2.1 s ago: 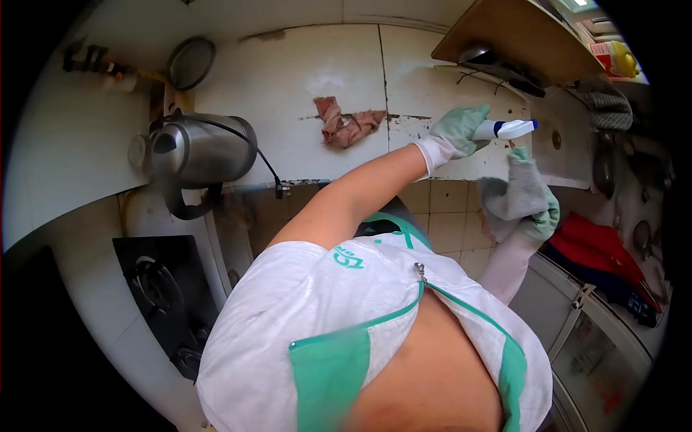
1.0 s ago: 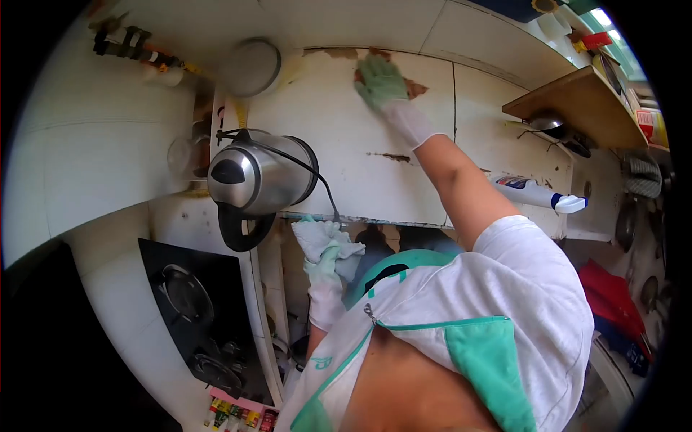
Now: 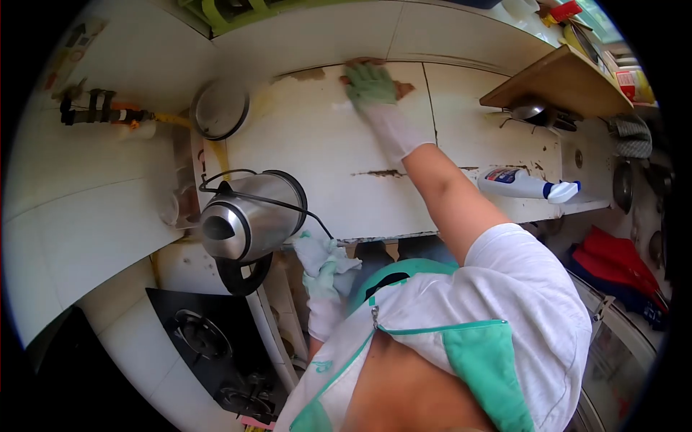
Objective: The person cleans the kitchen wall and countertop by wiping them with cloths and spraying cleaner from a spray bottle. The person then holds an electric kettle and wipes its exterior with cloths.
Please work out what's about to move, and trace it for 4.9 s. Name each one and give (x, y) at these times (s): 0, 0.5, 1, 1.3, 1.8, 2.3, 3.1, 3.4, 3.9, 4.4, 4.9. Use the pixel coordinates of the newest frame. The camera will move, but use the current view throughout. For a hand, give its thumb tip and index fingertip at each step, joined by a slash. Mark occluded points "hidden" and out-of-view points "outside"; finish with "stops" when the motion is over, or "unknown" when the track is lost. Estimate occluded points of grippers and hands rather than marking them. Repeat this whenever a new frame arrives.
pinkish-brown rag: (374, 80) (406, 102) (397, 109) (437, 126) (330, 177) (450, 121) (442, 161) (451, 149) (461, 99) (451, 79) (531, 161)
gray and green cloth: (327, 259) (323, 263) (320, 264) (319, 264) (319, 264) (335, 263) (528, 186) (530, 170) (510, 165) (398, 198) (416, 206)
white spray bottle with blue nozzle: (522, 185) (522, 185) (522, 185) (522, 185) (522, 185) (522, 185) (540, 182) (541, 161) (517, 142) (396, 162) (414, 175)
right hand: (347, 82)/(350, 67) (378, 101)/(385, 87) (377, 122)/(386, 107) (407, 132)/(421, 112) (325, 206)/(316, 185) (430, 130)/(442, 113) (452, 171)/(439, 157) (476, 162)/(455, 149) (453, 121)/(462, 102) (437, 86)/(448, 73) (519, 155)/(525, 148)

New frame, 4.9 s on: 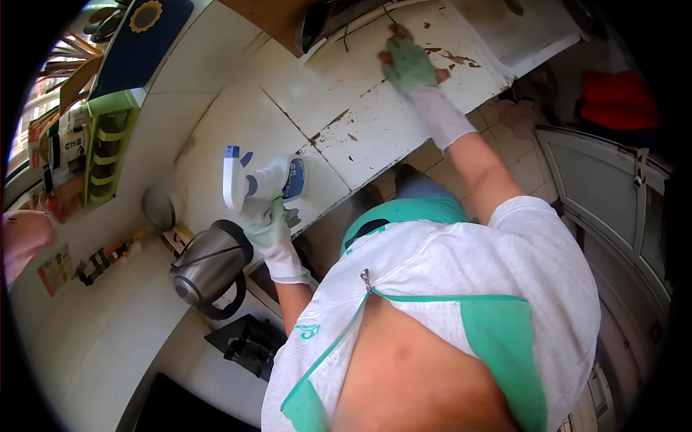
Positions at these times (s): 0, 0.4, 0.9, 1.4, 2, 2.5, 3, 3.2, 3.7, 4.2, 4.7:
pinkish-brown rag: (407, 54) (427, 62) (406, 109) (469, 46) (439, 18) (454, 52) (452, 61) stops
gray and green cloth: (265, 212) (265, 217) (272, 214) (292, 186) (338, 107) (373, 58) (265, 221) (245, 247) (264, 192) (252, 232) (200, 226)
white spray bottle with blue nozzle: (265, 179) (269, 184) (263, 180) (286, 152) (345, 88) (396, 38) (391, 59) stops
stainless steel electric kettle: (211, 267) (211, 267) (211, 267) (211, 267) (211, 267) (211, 267) (211, 267) (211, 267) (211, 267) (221, 278) (229, 286)
left hand: (277, 194)/(263, 194) (273, 194)/(261, 194) (268, 189)/(264, 190) (294, 161)/(280, 156) (358, 103)/(332, 89) (393, 61)/(381, 53) (244, 219)/(254, 195) (222, 249)/(226, 224) (204, 319)/(188, 320) (225, 316)/(217, 315) (237, 319)/(228, 323)
right hand: (387, 60)/(390, 46) (398, 65)/(410, 51) (390, 129)/(389, 103) (440, 34)/(455, 25) (420, 20)/(421, 6) (433, 62)/(441, 38) (296, 202)/(290, 175) (250, 228)/(251, 216) (256, 190)/(249, 162) (268, 243)/(249, 241) (211, 238)/(200, 232)

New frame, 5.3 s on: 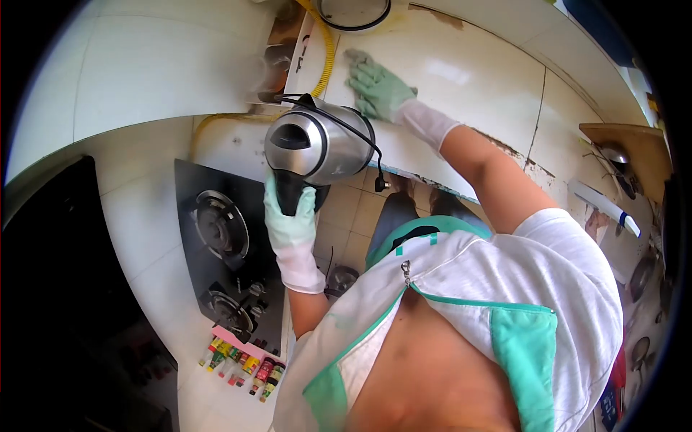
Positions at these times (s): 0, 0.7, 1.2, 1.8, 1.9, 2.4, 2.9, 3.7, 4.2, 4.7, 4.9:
gray and green cloth: (365, 81) (351, 91) (486, 48) (548, 107) (507, 83) (550, 138) (521, 172) (568, 223) (569, 225) (578, 237) (578, 237)
stainless steel electric kettle: (318, 144) (296, 153) (347, 125) (396, 113) (397, 113) (426, 114) (507, 109) (574, 139) (553, 125) stops
left hand: (303, 193)/(271, 173) (291, 199)/(255, 188) (337, 168)/(315, 147) (382, 159)/(355, 127) (382, 159)/(355, 126) (410, 152)/(385, 117) (497, 129)/(486, 97) (557, 137)/(575, 95) (562, 135)/(565, 140) (507, 113)/(525, 126) (509, 113)/(533, 129)
right hand: (360, 100)/(350, 78) (351, 104)/(341, 84) (468, 43)/(477, 27) (529, 92)/(538, 92) (489, 81)/(500, 73) (527, 131)/(536, 117) (497, 179)/(513, 159) (550, 211)/(566, 204) (552, 215)/(568, 205) (603, 199)/(621, 214) (615, 195)/(630, 203)

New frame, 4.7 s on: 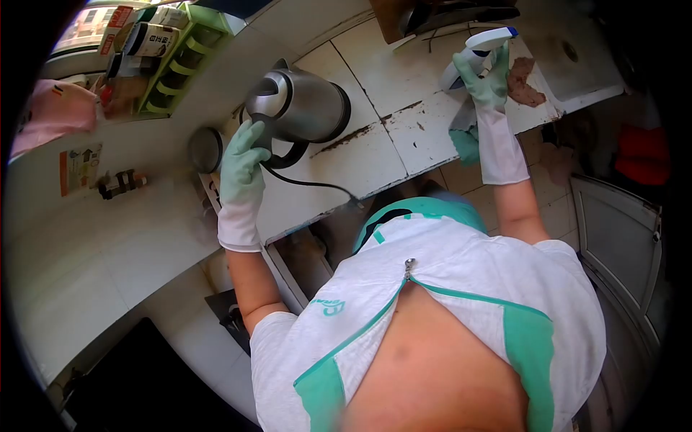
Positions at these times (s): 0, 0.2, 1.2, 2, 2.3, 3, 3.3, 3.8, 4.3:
pinkish-brown rag: (522, 83) (522, 83) (522, 83) (518, 84) (524, 78) (286, 83) (326, 83) (268, 72) (343, 77)
white spray bottle with blue nozzle: (472, 58) (474, 53) (380, 120) (467, 70) stops
left hand: (254, 160)/(266, 152) (252, 161)/(266, 150) (277, 141)/(250, 122) (284, 134)/(251, 123) (280, 132)/(242, 108) (292, 123)/(252, 93) stops
right hand: (456, 62)/(497, 43) (455, 43)/(480, 24) (368, 123)/(348, 95) (509, 81)/(513, 65) (521, 80)/(524, 74) (303, 96)/(304, 76) (317, 90)/(314, 78) (273, 75)/(268, 74) (342, 74)/(342, 80)

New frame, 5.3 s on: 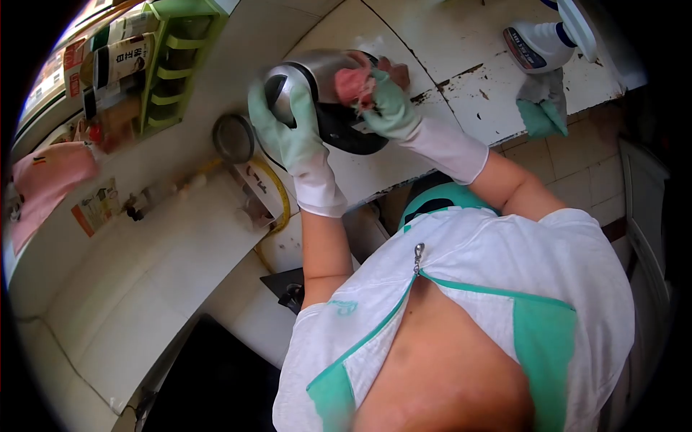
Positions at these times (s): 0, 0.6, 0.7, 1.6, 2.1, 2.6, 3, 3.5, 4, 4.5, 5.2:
pinkish-brown rag: (359, 83) (365, 62) (317, 78) (355, 51) (385, 64) (393, 81) (363, 54) (379, 55) (377, 58) (380, 55) (383, 62)
stainless steel electric kettle: (319, 93) (328, 91) (332, 97) (333, 103) (334, 99) (327, 108) (316, 118) (316, 122) (314, 129) (305, 139) (305, 139)
left hand: (301, 89)/(258, 85) (302, 86)/(259, 84) (306, 88)/(260, 87) (315, 88)/(279, 76) (314, 86)/(279, 74) (307, 89)/(272, 78) (308, 88)/(268, 81) (306, 90)/(269, 83) (290, 97)/(258, 88) (229, 356)/(184, 341) (246, 290)/(208, 257)
right hand: (359, 97)/(349, 85) (360, 80)/(353, 73) (336, 87)/(329, 81) (349, 70)/(347, 63) (371, 76)/(368, 72) (393, 91)/(393, 88) (361, 67)/(356, 59) (374, 63)/(371, 55) (372, 69)/(367, 62) (379, 70)/(376, 59) (376, 73)/(373, 63)

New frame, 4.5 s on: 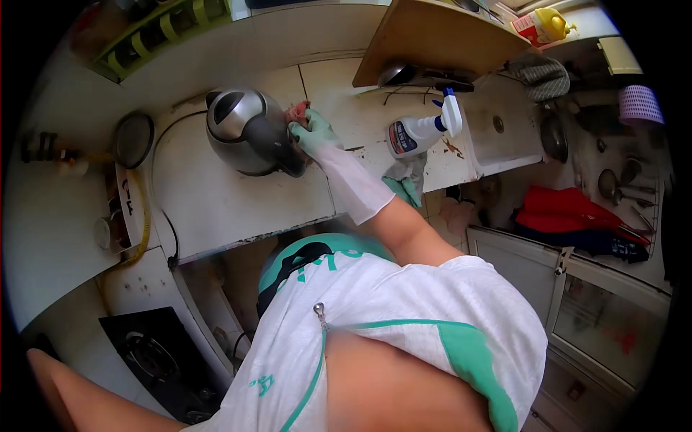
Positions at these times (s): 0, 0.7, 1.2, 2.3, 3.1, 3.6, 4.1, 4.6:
pinkish-brown rag: (297, 114) (299, 119) (299, 117) (287, 116) (284, 101) (250, 103) (232, 119) (238, 117)
stainless steel electric kettle: (250, 132) (250, 132) (250, 132) (245, 121) (244, 121) (237, 128) (233, 130) (235, 125)
left hand: (158, 223)/(150, 134) (184, 188)/(179, 126) (162, 194)/(156, 128) (249, 125)/(210, 92) (254, 126)/(212, 93) (254, 138)/(213, 96) (257, 137)/(216, 96) (258, 127)/(219, 91)
right hand: (292, 125)/(292, 117) (290, 125)/(290, 118) (293, 127)/(295, 119) (279, 128)/(280, 121) (277, 110)/(277, 106) (253, 112)/(250, 105) (235, 127)/(236, 123) (242, 121)/(242, 114)

